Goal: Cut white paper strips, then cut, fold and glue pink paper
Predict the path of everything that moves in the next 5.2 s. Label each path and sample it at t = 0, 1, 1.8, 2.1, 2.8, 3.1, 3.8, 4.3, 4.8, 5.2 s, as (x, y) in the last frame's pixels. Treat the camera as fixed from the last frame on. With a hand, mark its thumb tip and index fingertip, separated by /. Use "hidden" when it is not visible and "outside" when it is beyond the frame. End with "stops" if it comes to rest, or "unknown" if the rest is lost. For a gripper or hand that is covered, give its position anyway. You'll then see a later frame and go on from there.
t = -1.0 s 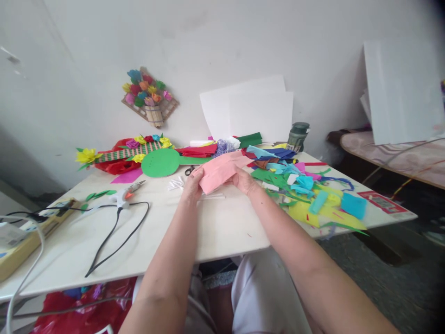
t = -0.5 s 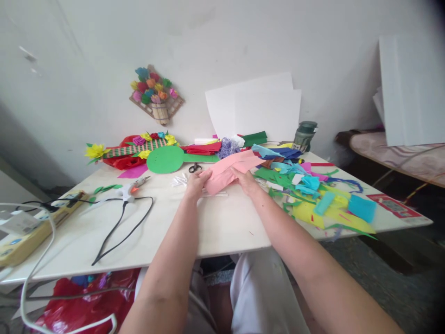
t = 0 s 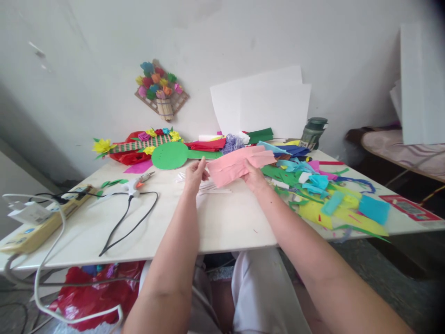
pink crepe paper sheet: (238, 164) (242, 160) (241, 160) (234, 161) (202, 159) (201, 158) (196, 153) (193, 152) (216, 165) (231, 160)
bunch of white paper strips: (213, 188) (215, 183) (211, 181) (211, 181) (211, 181) (211, 181) (211, 181) (207, 178) (214, 181) (214, 181)
left hand: (206, 160)/(207, 167) (212, 185)/(212, 183) (211, 167)/(209, 162) (213, 167)/(212, 165) (189, 160)/(190, 158) (186, 160)/(186, 158) (179, 161)/(180, 157) (177, 161)/(177, 156) (201, 164)/(200, 161) (212, 169)/(211, 166)
right hand: (244, 159)/(242, 157) (250, 155)/(246, 153) (249, 154)/(241, 153) (235, 163)/(231, 157) (230, 180)/(215, 170) (229, 174)/(219, 166) (225, 170)/(220, 165) (213, 182)/(211, 177) unknown

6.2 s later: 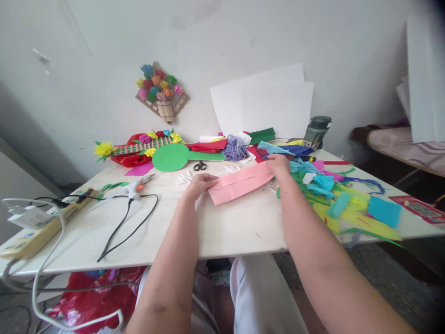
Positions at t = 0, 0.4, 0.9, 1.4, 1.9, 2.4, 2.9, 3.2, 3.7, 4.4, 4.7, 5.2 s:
pink crepe paper sheet: (241, 183) (235, 188) (234, 187) (236, 182) (236, 187) (236, 184) (243, 165) (243, 166) (242, 168) stops
rolled white paper strip: hidden hidden hidden hidden hidden hidden hidden hidden (214, 181) (214, 169) (216, 179) (215, 177)
left hand: (220, 183)/(218, 180) (217, 179)/(216, 177) (216, 170)/(217, 173) (221, 180)/(220, 176) (221, 181)/(218, 185) (220, 179)/(219, 170) (205, 168)/(203, 166) (207, 180)/(208, 178) (207, 182)/(207, 181) (209, 174)/(206, 176) (209, 173)/(207, 178) (207, 176)/(205, 176)
right hand: (265, 160)/(265, 157) (230, 182)/(231, 179) (229, 181)/(231, 183) (231, 173)/(238, 177) (230, 176)/(236, 181) (232, 185)/(229, 169) (241, 161)/(251, 163) (242, 162)/(246, 161) (240, 165)/(243, 164) stops

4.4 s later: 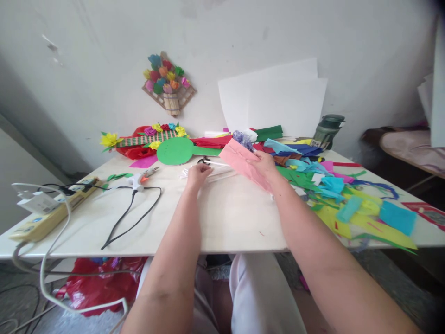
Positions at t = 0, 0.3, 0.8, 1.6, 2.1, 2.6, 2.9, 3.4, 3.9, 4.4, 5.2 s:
pink crepe paper sheet: (248, 164) (248, 164) (247, 166) (243, 188) (243, 188) (242, 186) (241, 186) stops
rolled white paper strip: (218, 164) (220, 174) (220, 172) (232, 173) (229, 173) stops
left hand: (213, 169)/(210, 171) (214, 169)/(211, 173) (211, 171)/(209, 171) (219, 176)/(217, 175) (220, 174)/(217, 173) (221, 176)/(218, 176) (220, 175)/(216, 175) (220, 176)/(218, 173) (217, 173)/(215, 174) stops
right hand: (247, 160)/(251, 160) (247, 161)/(251, 160) (246, 162)/(251, 162) (243, 176)/(239, 174) (239, 174)/(238, 173) (240, 172)/(239, 171) (239, 173)/(238, 172) (239, 175)/(238, 173) (240, 166)/(241, 172) (240, 173)/(249, 176) (240, 174)/(239, 175)

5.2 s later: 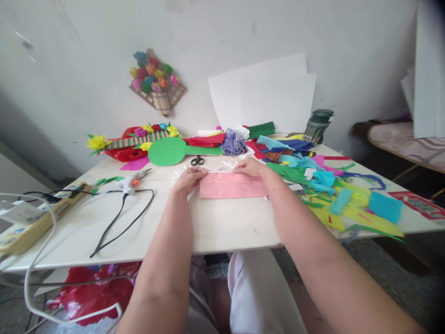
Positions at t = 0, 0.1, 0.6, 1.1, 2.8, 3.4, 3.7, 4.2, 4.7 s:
pink crepe paper sheet: (233, 186) (233, 186) (231, 188) (230, 193) (222, 191) (234, 187) (217, 195) (225, 188) (222, 184)
black-handled scissors: (197, 161) (197, 161) (197, 161) (197, 161) (197, 161) (195, 163) (205, 160) (229, 163) (238, 167)
left hand: (208, 173)/(205, 173) (209, 173)/(205, 173) (206, 166)/(209, 168) (219, 179)/(216, 180) (216, 181)/(212, 186) (211, 182)/(215, 179) (214, 182)/(213, 186) (216, 180)/(214, 184) (213, 176)/(211, 179)
right hand: (233, 172)/(233, 173) (233, 172)/(233, 173) (232, 174)/(232, 175) (229, 177)/(229, 179) (216, 164)/(213, 166) (195, 163)/(197, 157) (203, 166)/(204, 164) (225, 164)/(225, 164) (231, 168)/(232, 170)

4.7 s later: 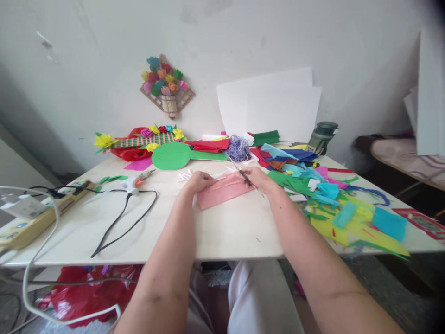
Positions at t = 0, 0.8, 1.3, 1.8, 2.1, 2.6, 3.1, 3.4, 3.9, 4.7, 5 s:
pink crepe paper sheet: (226, 190) (228, 191) (227, 191) (227, 190) (230, 186) (238, 183) stops
black-handled scissors: (243, 174) (237, 176) (242, 177) (239, 173) (246, 161) stops
rolled white paper strip: (221, 179) (222, 177) (222, 177) (221, 176) (222, 174) (225, 171) (231, 169) stops
left hand: (217, 181)/(214, 184) (218, 182)/(215, 183) (217, 181)/(215, 183) (216, 179)/(213, 181) (216, 178)/(213, 180) (216, 172)/(216, 173) (223, 168)/(223, 168) (222, 167)/(224, 167) stops
right hand: (236, 174)/(236, 176) (231, 177)/(231, 177) (234, 175)/(235, 179) (235, 177)/(235, 174) (254, 166)/(247, 159) (247, 161)/(252, 158) (247, 163)/(251, 156) (250, 164)/(253, 157) (245, 164)/(250, 158) (244, 163)/(250, 157) (248, 164)/(253, 158)

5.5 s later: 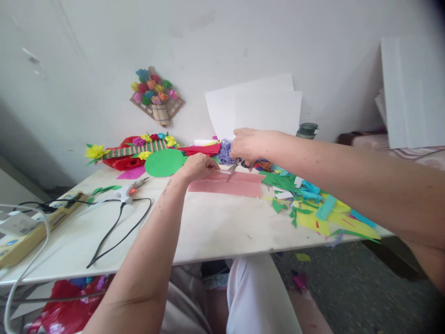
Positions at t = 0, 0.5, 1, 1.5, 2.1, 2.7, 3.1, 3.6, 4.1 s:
black-handled scissors: (235, 166) (235, 165) (234, 166) (234, 166) (234, 167) (233, 153) (226, 174) stops
rolled white paper strip: (223, 172) (222, 171) (222, 171) (222, 171) (222, 172) (214, 179) (212, 180) (205, 167) (211, 186)
left hand: (215, 170)/(217, 171) (214, 170)/(217, 170) (214, 169)/(217, 170) (214, 169)/(217, 169) (214, 169)/(217, 170) (211, 179)/(210, 178) (209, 180)/(210, 180) (203, 170)/(202, 172) (210, 187)/(208, 188)
right hand: (238, 169)/(242, 162) (240, 169)/(243, 161) (235, 164)/(242, 159) (226, 154)/(236, 156) (224, 149)/(229, 153) (237, 163)/(237, 156) (228, 177)/(228, 173) stops

